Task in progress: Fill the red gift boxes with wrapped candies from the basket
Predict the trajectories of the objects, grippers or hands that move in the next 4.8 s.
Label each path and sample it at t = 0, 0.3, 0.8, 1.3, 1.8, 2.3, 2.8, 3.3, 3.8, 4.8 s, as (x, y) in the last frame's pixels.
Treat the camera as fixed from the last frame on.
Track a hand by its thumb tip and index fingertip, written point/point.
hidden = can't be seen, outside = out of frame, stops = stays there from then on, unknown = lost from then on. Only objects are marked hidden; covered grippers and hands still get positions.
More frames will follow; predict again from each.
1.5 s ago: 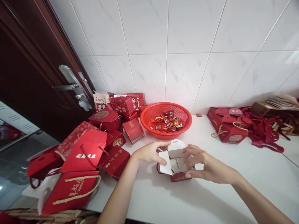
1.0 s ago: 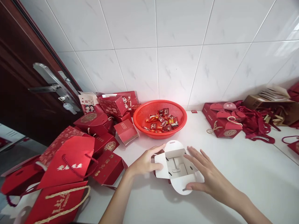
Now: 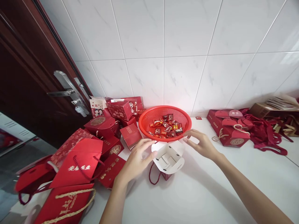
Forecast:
left hand: (156, 152)/(157, 142) (162, 137)/(163, 132) unknown
right hand: (184, 139)/(182, 138) (175, 130)/(174, 131) (177, 131)/(179, 132) (178, 129)/(180, 130) (176, 123)/(175, 122) (179, 124)/(180, 122) (180, 122)/(181, 120) (179, 124)/(178, 121) (180, 120)/(182, 120) (179, 123)/(180, 121)

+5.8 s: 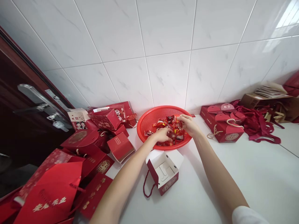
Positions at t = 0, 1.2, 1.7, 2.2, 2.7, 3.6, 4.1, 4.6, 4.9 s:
small red gift box with cord handles: (164, 172) (164, 172) (164, 172) (164, 176) (163, 174) (165, 182) (162, 183) (166, 182) (169, 181)
handful of red wrapped candies: (177, 128) (163, 124) (168, 166) (163, 178) (163, 178) hidden hidden hidden hidden
left hand: (172, 140)/(173, 132) (159, 127)/(157, 131) (155, 145)/(156, 146) (149, 168)/(154, 155) (149, 176)/(158, 156) (156, 193)/(164, 169) (155, 182)/(153, 164) (158, 181)/(166, 169) (161, 179)/(170, 169)
right hand: (176, 118)/(180, 120) (167, 117)/(169, 124) (164, 151)/(166, 150) (158, 161)/(161, 162) (174, 152)/(182, 150) (171, 171)/(177, 159) (166, 186)/(173, 184) (177, 174)/(175, 175) (181, 167)/(172, 170)

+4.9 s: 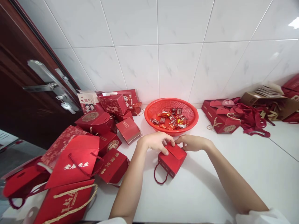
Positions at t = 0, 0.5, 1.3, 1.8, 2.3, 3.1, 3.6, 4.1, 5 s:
small red gift box with cord handles: (172, 159) (177, 155) (184, 151) (183, 150) (224, 137) (251, 119) (247, 122) stops
small red gift box with gold emblem: (112, 167) (112, 167) (112, 167) (112, 167) (112, 167) (112, 167) (112, 167) (112, 167) (160, 156)
left hand: (167, 155)/(174, 149) (172, 151)/(177, 143) (180, 153)/(186, 139) (191, 132)/(191, 118) (188, 129)/(189, 120) (176, 127)/(178, 124) (177, 127)/(178, 125) (191, 141)/(195, 135) (177, 156)/(183, 152)
right hand: (184, 148)/(175, 151) (194, 130)/(190, 133) (189, 142)/(186, 142) (184, 136)/(191, 137) (242, 110)/(255, 111) (255, 105)/(264, 105) (242, 106)/(247, 107) (201, 102)/(201, 102) unknown

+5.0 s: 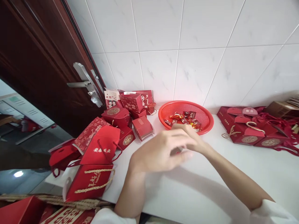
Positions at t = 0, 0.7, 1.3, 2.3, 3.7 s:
small red gift box with gold emblem: (177, 151) (186, 156) (186, 156) (190, 154) (195, 156)
left hand: (193, 154)/(198, 151) (185, 146)/(183, 141) (179, 142)/(184, 140) unknown

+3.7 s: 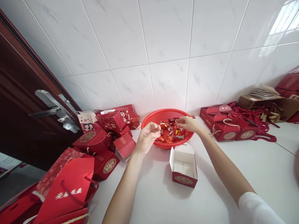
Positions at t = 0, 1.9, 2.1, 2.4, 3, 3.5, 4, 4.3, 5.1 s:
yellow wrapped candy: hidden hidden (177, 136) (172, 134) (168, 117) (169, 120) (167, 122) (177, 145) (183, 171)
red and gold snack packet: hidden (179, 119) (179, 118) (179, 120) (177, 122) (176, 124) (179, 116) (188, 118) (195, 120)
dark red wrapped candy: hidden hidden hidden hidden hidden hidden hidden (166, 140) (179, 150)
right hand: (178, 125)/(178, 126) (178, 117)/(181, 117) (178, 117)/(181, 117) (178, 118)/(180, 118) (175, 120)/(178, 120) (174, 121)/(175, 119) (179, 113)/(180, 113) (189, 113)/(189, 112) (197, 114)/(198, 113)

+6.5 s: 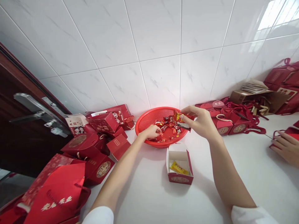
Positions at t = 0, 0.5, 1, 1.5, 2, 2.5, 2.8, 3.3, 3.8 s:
small red gift box with gold emblem: (180, 167) (180, 167) (178, 169) (174, 171) (168, 170) (168, 171) (163, 179) (163, 178) (177, 165)
red and gold snack packet: (183, 121) (184, 121) (171, 144) (173, 165) (167, 164) hidden hidden hidden hidden
small bright red wrapped candies: (159, 132) (181, 170) (181, 170) hidden hidden hidden hidden hidden hidden
left hand: (158, 135)/(161, 135) (177, 154)/(184, 151) (165, 161)/(170, 155) (160, 158)/(167, 151) (157, 157)/(160, 151) (162, 172)/(164, 165) (158, 176)/(151, 167) (159, 179)/(159, 168) (178, 170)/(169, 161)
right hand: (181, 116)/(180, 116) (183, 115)/(182, 116) (170, 139)/(168, 139) (173, 154)/(166, 159) (178, 159)/(177, 151) (174, 159)/(177, 152) (172, 169)/(172, 163) (169, 180)/(171, 176) (178, 172)/(184, 163)

